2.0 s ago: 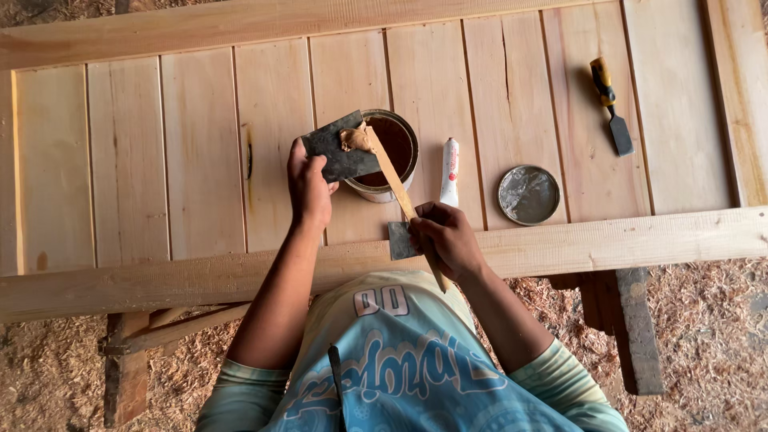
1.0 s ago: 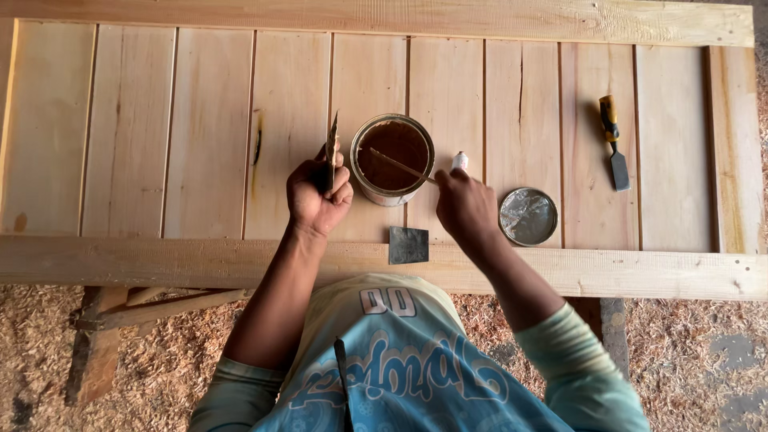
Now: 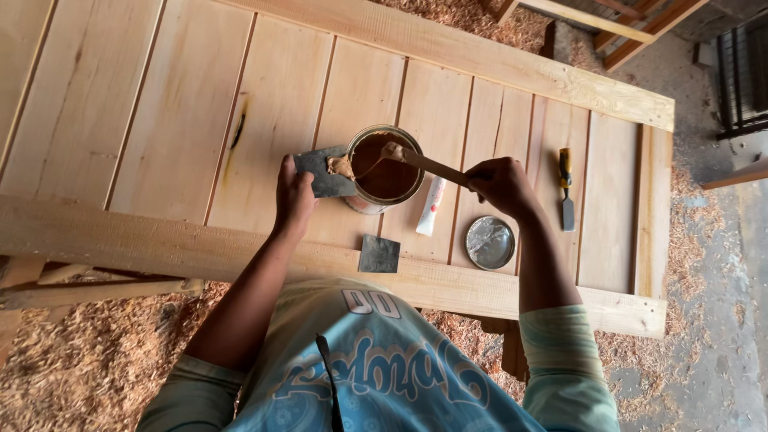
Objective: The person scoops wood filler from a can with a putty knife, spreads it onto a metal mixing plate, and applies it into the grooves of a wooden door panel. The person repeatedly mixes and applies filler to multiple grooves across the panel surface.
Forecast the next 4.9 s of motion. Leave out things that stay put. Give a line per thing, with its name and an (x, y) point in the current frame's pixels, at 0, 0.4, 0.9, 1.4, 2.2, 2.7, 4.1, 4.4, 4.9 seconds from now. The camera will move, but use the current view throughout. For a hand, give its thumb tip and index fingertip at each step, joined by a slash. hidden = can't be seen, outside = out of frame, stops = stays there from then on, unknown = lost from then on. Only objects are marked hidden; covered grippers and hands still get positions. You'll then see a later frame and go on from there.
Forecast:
metal scraper plate with filler: (325, 172) (357, 149) (382, 141) (386, 138) (379, 136) (392, 153) (352, 161) (339, 203) (280, 230)
flat wooden stick: (442, 170) (467, 154) (471, 156) (498, 169) (514, 166) (474, 175) (478, 209) (524, 247) (544, 210)
round metal can lid: (490, 242) (490, 242) (490, 242) (490, 242) (490, 242) (490, 242) (490, 242) (490, 242) (501, 212)
left hand: (309, 178)/(302, 158) (339, 154)/(338, 139) (362, 144)/(360, 142) (362, 139)/(360, 136) (359, 138)/(354, 148) (366, 149)/(366, 150) (349, 153)/(366, 148) (319, 208)/(325, 189) (264, 242)/(264, 228)
right hand: (471, 181)/(467, 179) (510, 173)/(504, 166) (490, 177)/(483, 165) (522, 183)/(509, 174) (532, 177)/(519, 167) (498, 195)/(485, 188) (474, 227)/(473, 231) (511, 252)/(513, 255) (515, 218)/(519, 215)

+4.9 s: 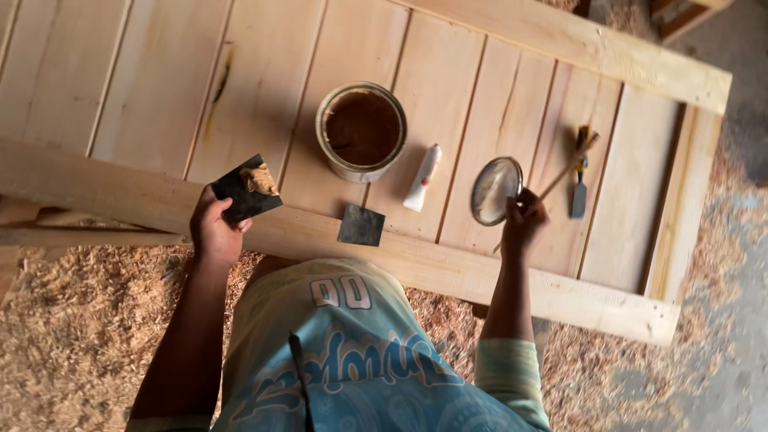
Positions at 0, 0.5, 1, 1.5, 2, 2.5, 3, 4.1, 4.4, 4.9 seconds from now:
metal scraper plate with filler: (246, 190) (212, 198) (222, 192) (249, 192) (248, 199) (274, 212) (266, 197) (263, 208) (264, 210) (277, 224)
plain dark metal scraper plate: (361, 226) (361, 226) (361, 226) (361, 226) (332, 224) (317, 223) (332, 247) (374, 271) (388, 328) (415, 392)
flat wooden stick: (546, 192) (322, 162) (373, 103) (362, 123) stops
round metal can lid: (496, 191) (357, 123) (361, 129) (366, 123) stops
left hand: (227, 201)/(228, 186) (203, 207)/(203, 196) (218, 200)/(221, 186) (237, 197)/(249, 184) (242, 194)/(257, 188) (262, 208)/(263, 193) (251, 200)/(248, 184) (253, 201)/(255, 183) (269, 203)/(263, 186) (428, 190)/(408, 163)
right hand: (510, 198)/(516, 195) (335, 158)/(332, 158) (351, 132)/(370, 118) (393, 215)/(406, 216) (339, 215)/(340, 212) (319, 227)/(315, 211) (344, 241)/(337, 232) (374, 269)/(380, 262) (390, 328)/(398, 324) (421, 391)/(428, 391)

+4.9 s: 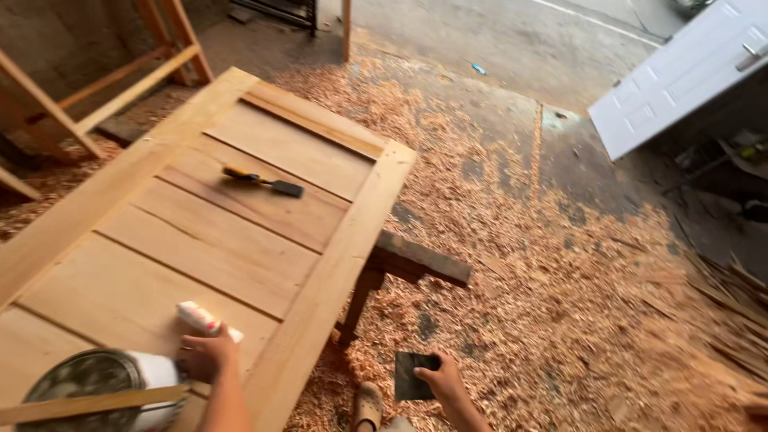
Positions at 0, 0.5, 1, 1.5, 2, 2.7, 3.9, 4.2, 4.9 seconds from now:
plain dark metal scraper plate: (416, 376) (426, 336) (376, 354) (359, 354) (356, 355) (353, 357) (359, 356) (379, 365) (418, 346)
small white hardener tube: (209, 322) (335, 329) (321, 318) (315, 308) (318, 306) (318, 305) (315, 311) (319, 315) (302, 319)
left hand: (221, 323)/(183, 340) (323, 339)/(324, 327) (310, 312)/(319, 291) (334, 295)/(329, 279) (333, 296)/(330, 279) (333, 296)/(331, 278) (329, 300)/(327, 282) (316, 310)/(323, 294) (308, 330)/(285, 316)
right hand: (414, 370)/(417, 362) (429, 330)/(425, 321) (378, 342)/(377, 344) (362, 345)/(362, 344) (358, 346)/(359, 345) (357, 347)/(356, 347) (363, 347)/(362, 346) (384, 354)/(381, 351) (422, 333)/(420, 329)

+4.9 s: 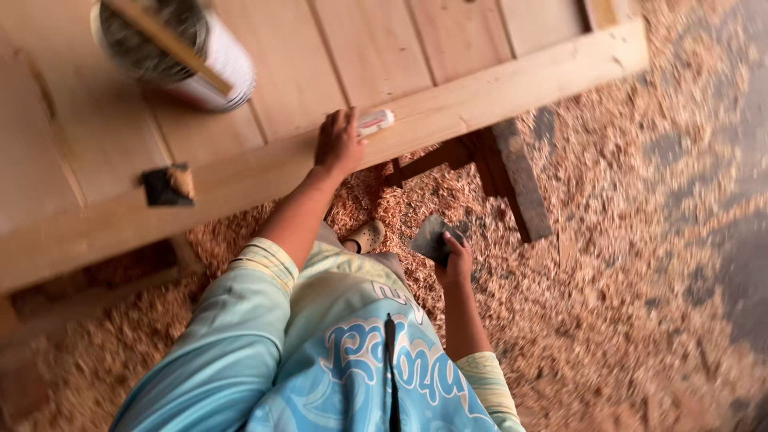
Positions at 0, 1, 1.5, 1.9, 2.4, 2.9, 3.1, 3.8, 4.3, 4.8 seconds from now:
metal scraper plate with filler: (168, 186) (152, 179) (81, 212) (81, 207) (72, 211) (56, 221) (41, 228) (40, 226) (52, 228) (42, 233)
plain dark metal scraper plate: (436, 240) (244, 200) (149, 193) (3, 231) outside (0, 233) (11, 251) outside outside outside
small white hardener tube: (366, 125) (317, 133) stops
left hand: (363, 140)/(355, 108) (155, 177)/(142, 177) (97, 201)/(106, 189) (94, 184)/(116, 179) (80, 187)/(110, 187) (66, 192)/(96, 193) (57, 197)/(89, 202) (49, 202)/(89, 202) (58, 206)/(95, 203) (59, 206)/(94, 212)
right hand: (448, 235)/(450, 230) (249, 189)/(248, 183) (149, 189)/(149, 182) (9, 227)/outside outside outside/(1, 238) (5, 237)/(1, 242) outside outside (1, 246)/outside

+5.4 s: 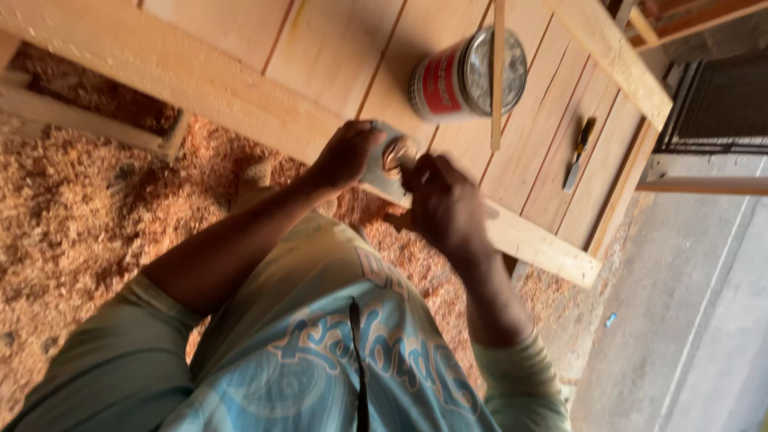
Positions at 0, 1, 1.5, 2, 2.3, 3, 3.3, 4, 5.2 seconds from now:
metal scraper plate with filler: (388, 160) (384, 162) (401, 148) (401, 136) (388, 114) (393, 133) (407, 164) (403, 105) (465, 86)
plain dark metal scraper plate: (410, 176) (425, 187) (446, 174) (452, 185) (475, 170) (493, 159) (478, 139) (432, 164) (535, 186)
left hand: (374, 134)/(378, 144) (373, 129)/(378, 135) (378, 125)/(385, 130) (378, 115)/(386, 120) (366, 101)/(376, 106) (379, 95)/(394, 100) (407, 115)/(412, 124) (387, 64)/(393, 79) (437, 63)/(448, 55)
right hand: (419, 181)/(406, 172) (421, 190)/(416, 182) (445, 182)/(448, 164) (456, 185)/(445, 165) (483, 186)/(477, 166) (504, 154)/(503, 138) (487, 129)/(487, 114) (437, 155)/(435, 145) (535, 176)/(536, 161)

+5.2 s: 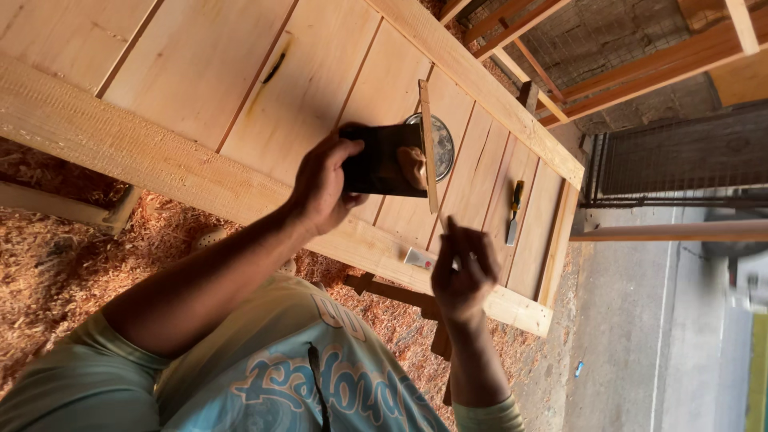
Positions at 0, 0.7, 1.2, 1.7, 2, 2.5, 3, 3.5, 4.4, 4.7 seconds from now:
metal scraper plate with filler: (385, 160) (382, 176) (337, 181) (311, 201) (275, 181) (232, 133) (232, 103) (229, 92) (236, 78) (286, 92)
plain dark metal scraper plate: (454, 240) (425, 225) (412, 221) (386, 231) (319, 199) (256, 154) (273, 131) (275, 122) (328, 132) (329, 134)
left hand: (360, 143)/(369, 135) (364, 160)/(366, 148) (314, 170)/(317, 169) (296, 194)/(297, 186) (262, 172)/(269, 160) (212, 124)/(223, 114) (203, 91)/(213, 87) (200, 81)/(206, 81) (216, 64)/(223, 59) (266, 83)/(268, 77)
right hand: (453, 231)/(451, 219) (417, 225)/(428, 205) (422, 215)/(416, 205) (404, 232)/(378, 230) (335, 198)/(294, 195) (265, 149)/(238, 138) (272, 142)/(256, 109) (287, 124)/(245, 99) (337, 135)/(343, 121) (324, 135)/(332, 116)

